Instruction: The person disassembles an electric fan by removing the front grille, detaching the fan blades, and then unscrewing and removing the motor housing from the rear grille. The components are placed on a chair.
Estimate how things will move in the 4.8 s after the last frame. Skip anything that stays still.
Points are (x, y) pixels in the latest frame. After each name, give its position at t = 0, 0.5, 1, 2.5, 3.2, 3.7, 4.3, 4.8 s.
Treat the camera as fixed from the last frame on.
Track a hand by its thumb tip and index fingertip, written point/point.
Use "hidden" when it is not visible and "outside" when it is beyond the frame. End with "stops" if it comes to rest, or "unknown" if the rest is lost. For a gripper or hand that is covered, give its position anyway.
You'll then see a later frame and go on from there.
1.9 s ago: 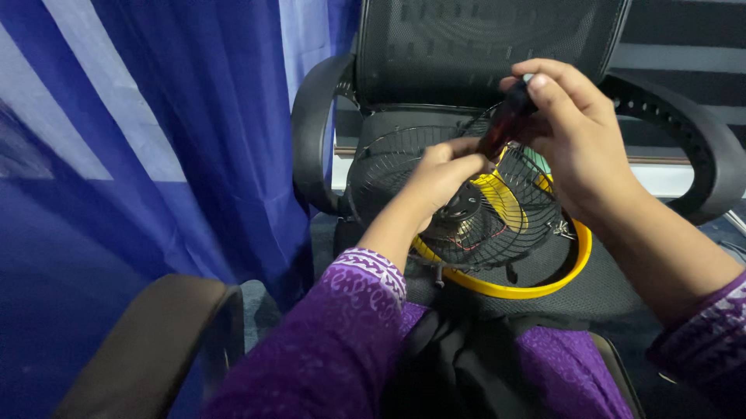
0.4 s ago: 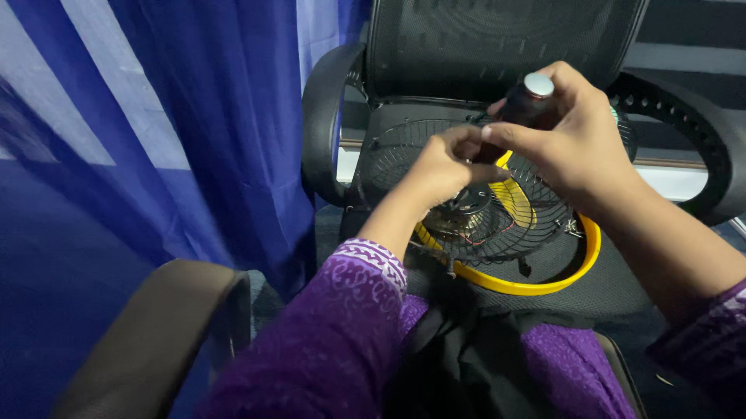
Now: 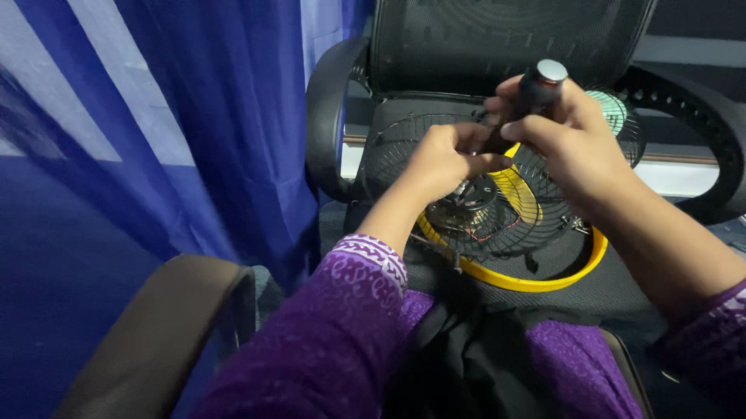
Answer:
red and black screwdriver: (513, 123) (518, 116) (518, 127) (523, 123) (537, 124) (580, 157) (578, 157) (547, 158)
left hand: (509, 162)/(506, 142) (503, 157)/(504, 134) (518, 169)/(496, 148) (516, 167)/(504, 149) (511, 171)/(509, 137) (460, 200)/(468, 186) (474, 196)/(461, 193) (477, 191)/(457, 176)
right hand: (513, 127)/(503, 91) (507, 117)/(526, 88) (504, 129)/(506, 109) (510, 131)/(522, 96) (517, 134)/(542, 96) (615, 136)/(656, 123) (584, 158)/(658, 144) (553, 182)/(568, 172)

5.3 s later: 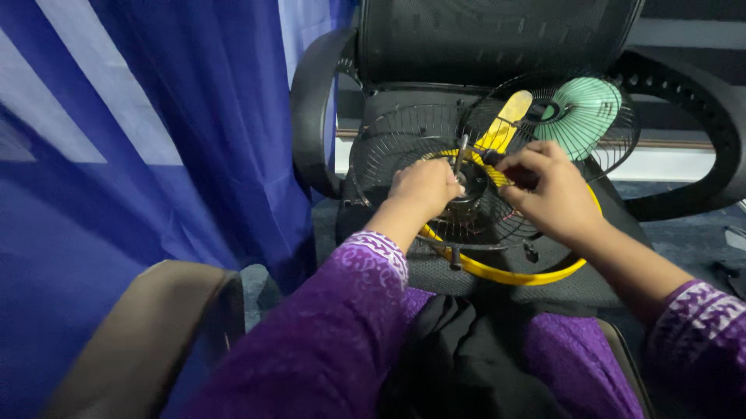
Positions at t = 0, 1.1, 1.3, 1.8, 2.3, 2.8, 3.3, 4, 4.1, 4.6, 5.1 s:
red and black screwdriver: (501, 163) (503, 178) (502, 177) (503, 174) (502, 174) (499, 176) (503, 178) (506, 182) (508, 183) (514, 188) (514, 188)
left hand: (460, 192)/(452, 188) (465, 198)/(450, 192) (467, 191)/(451, 192) (469, 192)/(452, 190) (472, 190)/(451, 191) (472, 200)/(456, 193) (499, 191)/(484, 200) (472, 192)/(452, 174) (464, 198)/(449, 178) (470, 205)/(451, 189) (504, 221)/(474, 204)
right hand: (505, 192)/(503, 170) (504, 219)/(504, 203) (505, 211)/(504, 198) (503, 213)/(504, 198) (502, 212)/(502, 198) (498, 213)/(500, 200) (493, 205)/(496, 201) (507, 202)/(498, 210) (514, 192)/(501, 201) (576, 173)/(565, 171) (590, 219)/(593, 212)

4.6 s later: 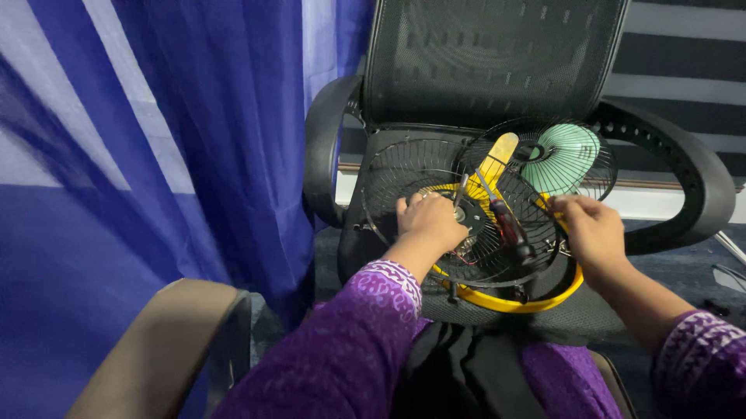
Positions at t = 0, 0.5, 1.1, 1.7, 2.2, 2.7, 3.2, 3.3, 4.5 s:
small metal screw: (630, 258) (630, 258) (630, 258) (630, 258) (630, 258) (630, 258) (602, 253) (607, 250) hidden
left hand: (464, 230)/(446, 215) (496, 245)/(468, 229) (506, 247)/(477, 239) (503, 248)/(477, 239) (504, 249)/(477, 232) (504, 249)/(476, 230) (502, 249)/(474, 236) (500, 252)/(474, 239) (425, 192)/(423, 177)
right hand: (562, 202)/(552, 199) (576, 244)/(580, 238) (608, 248)/(613, 250) (592, 270)/(598, 266) (591, 269)/(599, 264) (591, 268)/(597, 264) (606, 259)/(612, 258) (607, 257)/(615, 257) (576, 233)/(575, 226)

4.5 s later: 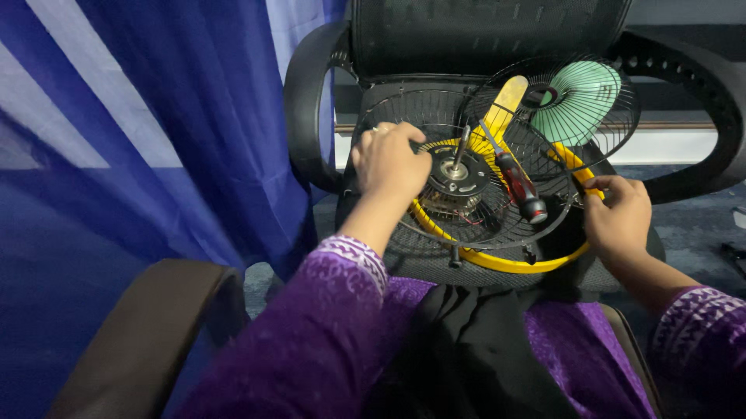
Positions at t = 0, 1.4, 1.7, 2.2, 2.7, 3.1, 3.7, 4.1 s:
left hand: (424, 157)/(421, 140) (395, 175)/(357, 124) (399, 163)/(372, 121) (449, 155)/(453, 153) (448, 158)/(444, 156) (451, 165)/(449, 158) (468, 157)/(460, 152) (468, 151)/(461, 149)
right hand: (591, 195)/(591, 186) (556, 182)/(544, 188) (559, 179)/(546, 178) (561, 177)/(552, 180) (570, 175)/(556, 182) (577, 170)/(562, 182) (592, 164)/(559, 184) (591, 161)/(559, 183)

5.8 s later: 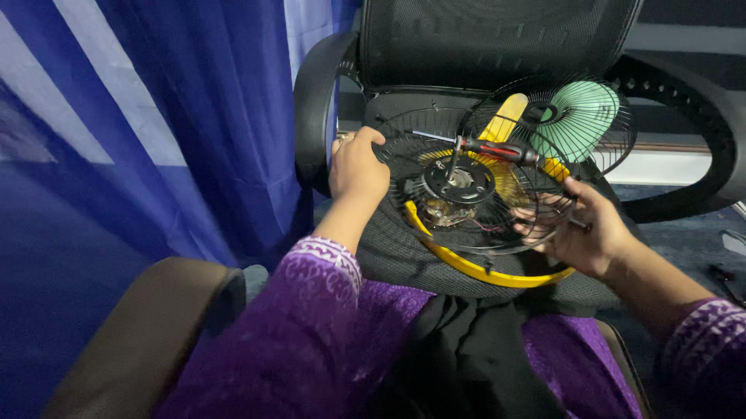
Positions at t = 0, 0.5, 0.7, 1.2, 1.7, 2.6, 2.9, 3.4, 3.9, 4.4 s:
red and black screwdriver: (481, 147) (481, 147) (481, 147) (465, 141) (494, 164) (584, 153) (612, 182) (596, 197) (579, 194) (505, 190)
black wire rear grille with motor: (459, 178) (458, 172) (462, 172) (470, 193) (472, 195) (464, 185) (461, 181) (459, 181) (461, 177) (455, 179)
left hand: (375, 162)/(381, 139) (385, 166)/(385, 153) (440, 174)/(424, 153) (460, 223)/(466, 170) (459, 217)/(468, 167) (458, 211)/(449, 162) (431, 168)/(423, 140) (379, 166)/(367, 161) (372, 178)/(403, 182) (365, 171)/(413, 179)
right hand: (568, 182)/(532, 200) (593, 165)/(592, 168) (561, 160)/(565, 154) (513, 194)/(522, 166) (522, 196)/(534, 171) (608, 124)/(595, 136) (619, 142)/(618, 153) (588, 159)/(593, 171) (557, 156)/(552, 169) (483, 151)/(468, 175)

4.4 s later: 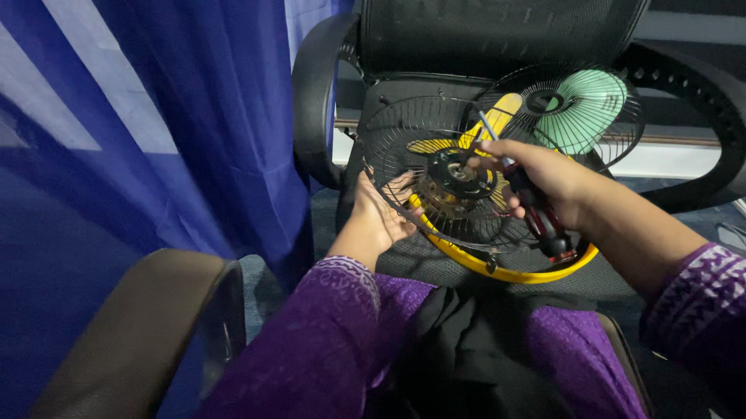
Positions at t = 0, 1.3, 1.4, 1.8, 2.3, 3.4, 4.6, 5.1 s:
red and black screwdriver: (525, 192) (538, 176) (538, 177) (521, 202) (513, 203) (507, 209) stops
black wire rear grille with motor: (458, 173) (466, 186) (466, 187) (467, 188) (465, 190) (471, 193) stops
left hand: (366, 165)/(415, 173) (387, 117)/(388, 115) (418, 128)/(424, 124) (442, 189)/(438, 169) (436, 177)/(435, 178) (445, 179)/(443, 181) stops
right hand: (489, 146)/(473, 170) (520, 134)/(506, 161) (520, 131)/(510, 160) (512, 165)/(507, 168) (498, 175)/(488, 185) (488, 184)/(482, 177) stops

